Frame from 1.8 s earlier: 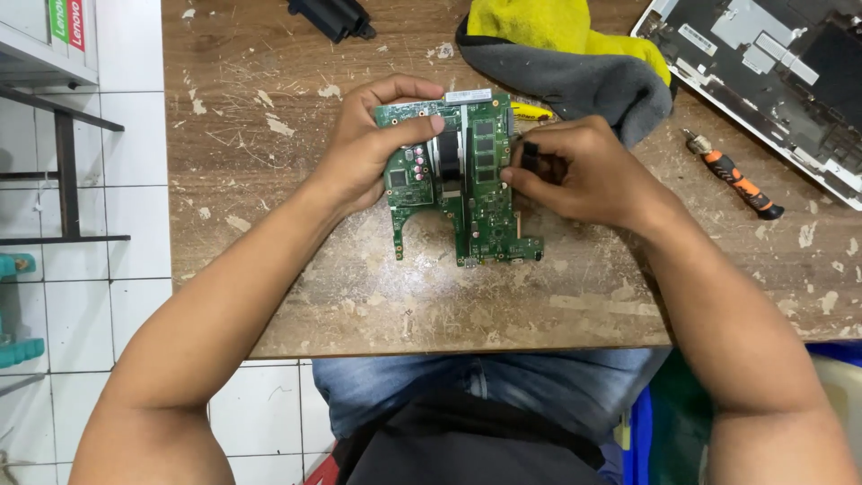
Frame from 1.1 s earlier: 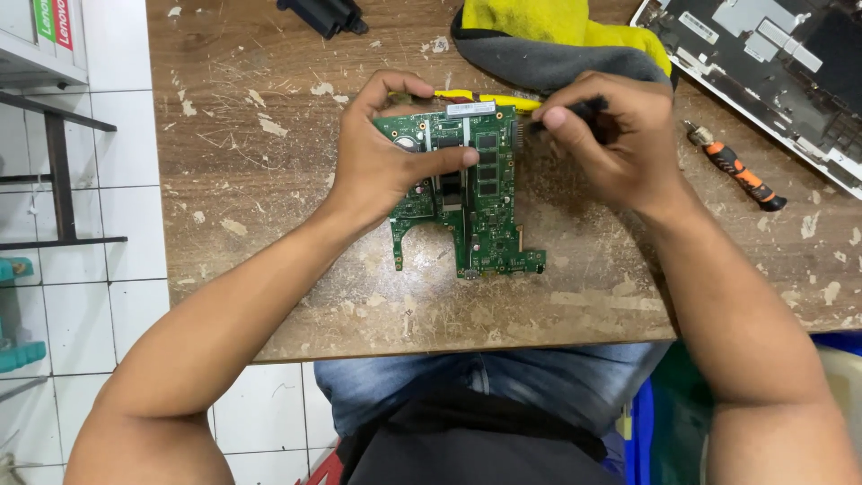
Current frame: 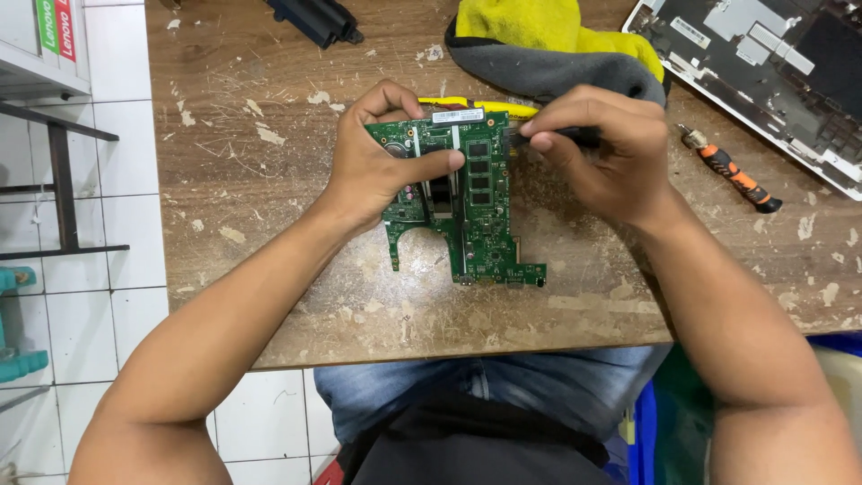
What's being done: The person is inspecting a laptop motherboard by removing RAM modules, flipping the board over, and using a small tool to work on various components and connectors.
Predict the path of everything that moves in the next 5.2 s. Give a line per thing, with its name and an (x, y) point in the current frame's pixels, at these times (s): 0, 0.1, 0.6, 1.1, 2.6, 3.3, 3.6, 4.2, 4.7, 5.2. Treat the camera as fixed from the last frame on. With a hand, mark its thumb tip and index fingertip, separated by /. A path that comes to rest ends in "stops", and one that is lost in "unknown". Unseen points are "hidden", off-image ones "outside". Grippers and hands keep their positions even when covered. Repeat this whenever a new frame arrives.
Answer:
small black brush: (563, 135) (565, 137) (565, 140) (574, 125) (574, 136) (555, 154) (543, 142) (534, 166) (536, 171) (538, 176)
left hand: (459, 158)/(420, 122) (456, 154)/(420, 120) (458, 153)/(417, 123) (458, 152)/(419, 122) (456, 150)/(417, 121) (456, 143)/(418, 120) (431, 136)/(417, 104) (423, 137)/(422, 109) stops
right hand: (530, 141)/(530, 131) (526, 143)/(527, 134) (528, 145)/(526, 142) (546, 119)/(547, 117) (518, 144)/(528, 140) (507, 167)/(520, 159) (515, 147)/(506, 135) (501, 164)/(501, 159) (502, 157)/(504, 158) (501, 181)/(510, 183)

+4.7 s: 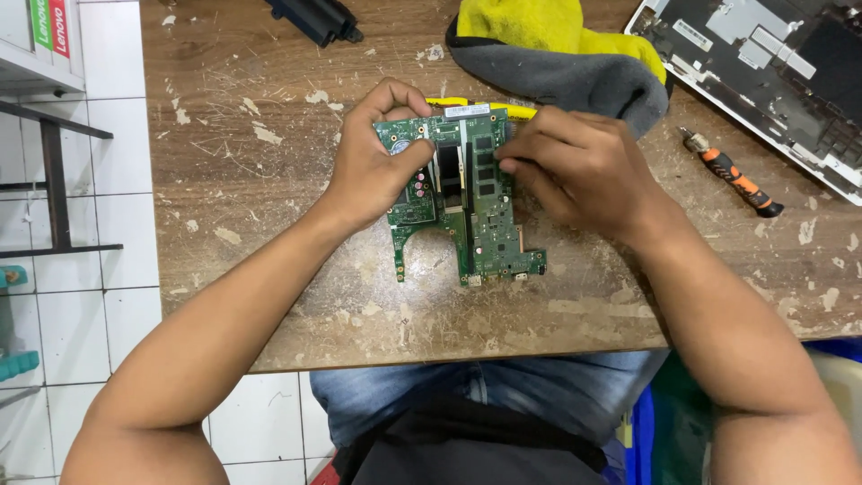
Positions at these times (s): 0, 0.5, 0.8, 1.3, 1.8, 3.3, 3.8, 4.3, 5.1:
right hand: (503, 159)/(505, 160) (502, 184)/(511, 185) (493, 189)/(499, 184) (504, 188)/(519, 187) (493, 204)/(500, 203) (485, 227)/(480, 218) (493, 218)/(490, 212) (486, 241)/(478, 230) (485, 192)/(480, 175)

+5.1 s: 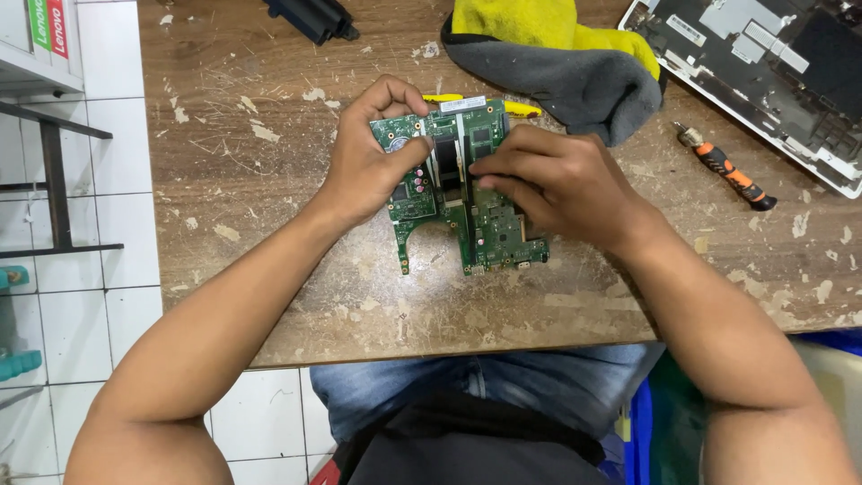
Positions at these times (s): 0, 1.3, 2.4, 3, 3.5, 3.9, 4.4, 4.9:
green laptop motherboard: (461, 182) (468, 194) (457, 207) stops
small black brush: hidden (535, 142) (568, 115) (562, 138) (562, 150) hidden hidden hidden
left hand: (428, 140)/(423, 115) (463, 172)/(445, 112) (469, 184)/(469, 143) stops
right hand: (480, 187)/(475, 170) (512, 144)/(500, 129) (543, 110)/(534, 119) (530, 129)/(544, 133) (523, 150)/(532, 154) (515, 158)/(523, 160) (510, 163)/(520, 164) (518, 144)/(526, 150)

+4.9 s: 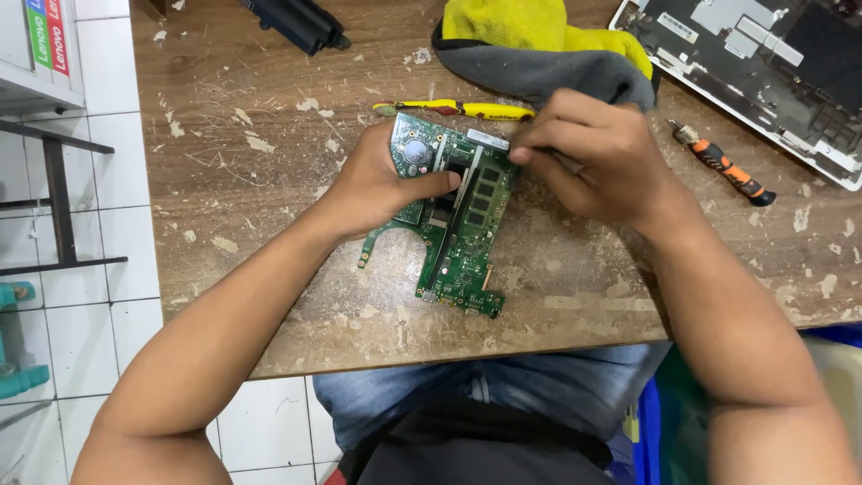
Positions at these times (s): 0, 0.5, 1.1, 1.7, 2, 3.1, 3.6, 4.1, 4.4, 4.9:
green laptop motherboard: (453, 206) (452, 204) (443, 224) (438, 234) (436, 246) stops
left hand: (461, 184)/(460, 142) (460, 180)/(460, 142) (461, 191)/(461, 142) (456, 200)/(454, 147) (453, 215)/(459, 162) (442, 210)/(467, 166) (453, 218)/(474, 191) (456, 224)/(474, 189) stops
right hand: (511, 148)/(519, 154) (504, 153)/(513, 153) (479, 180)/(476, 165) (472, 188)/(472, 180) (469, 182)/(471, 193) (468, 186)/(469, 188) (472, 183)/(477, 186) (470, 181)/(468, 179) (477, 199)/(477, 204) (474, 187)/(477, 193)

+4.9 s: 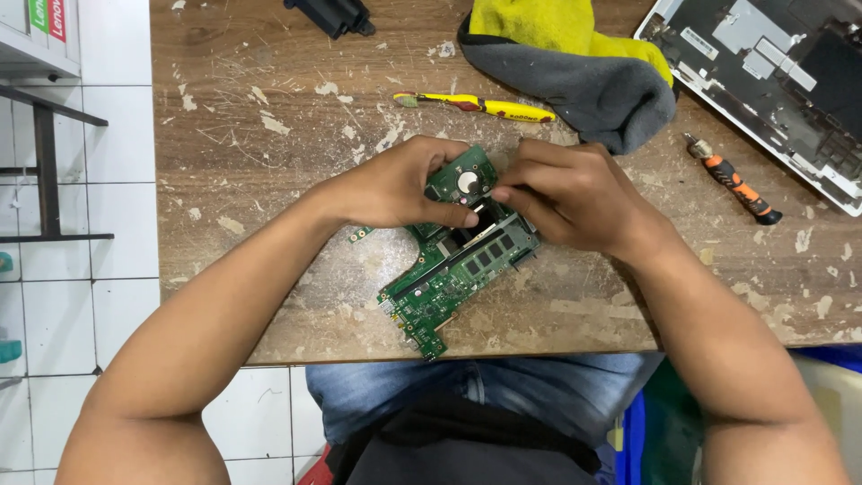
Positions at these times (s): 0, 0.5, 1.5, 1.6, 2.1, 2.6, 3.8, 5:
left hand: (474, 226)/(496, 182) (475, 211)/(496, 183) (465, 217)/(491, 180) (465, 215)/(492, 180) (471, 222)/(498, 184) (471, 218)/(496, 182) (471, 215)/(496, 187) (456, 216)/(498, 179)

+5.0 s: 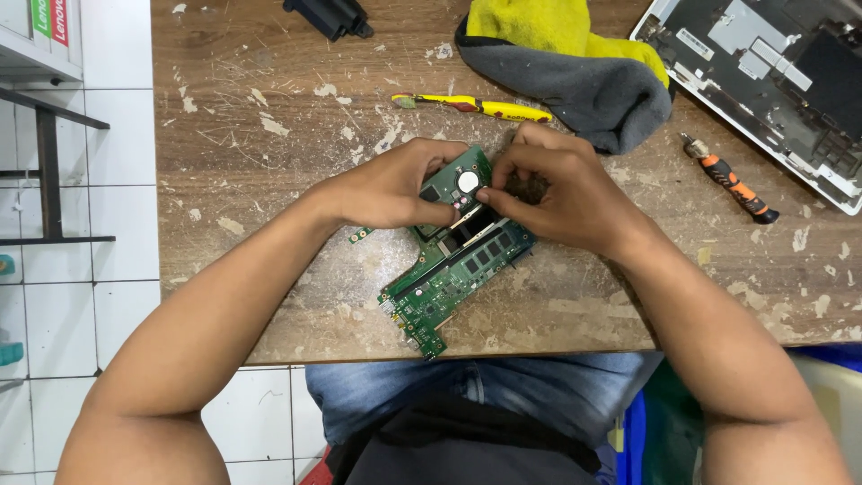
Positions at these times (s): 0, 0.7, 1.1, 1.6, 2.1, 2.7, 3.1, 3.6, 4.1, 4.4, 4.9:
left hand: (454, 216)/(495, 179) (457, 221)/(492, 184) (458, 217)/(495, 180) (447, 221)/(486, 179) (439, 223)/(483, 159) (444, 219)/(488, 157) (446, 218)/(493, 156) (454, 221)/(492, 167) (465, 212)/(496, 167) (470, 214)/(495, 175) (472, 216)/(496, 178)

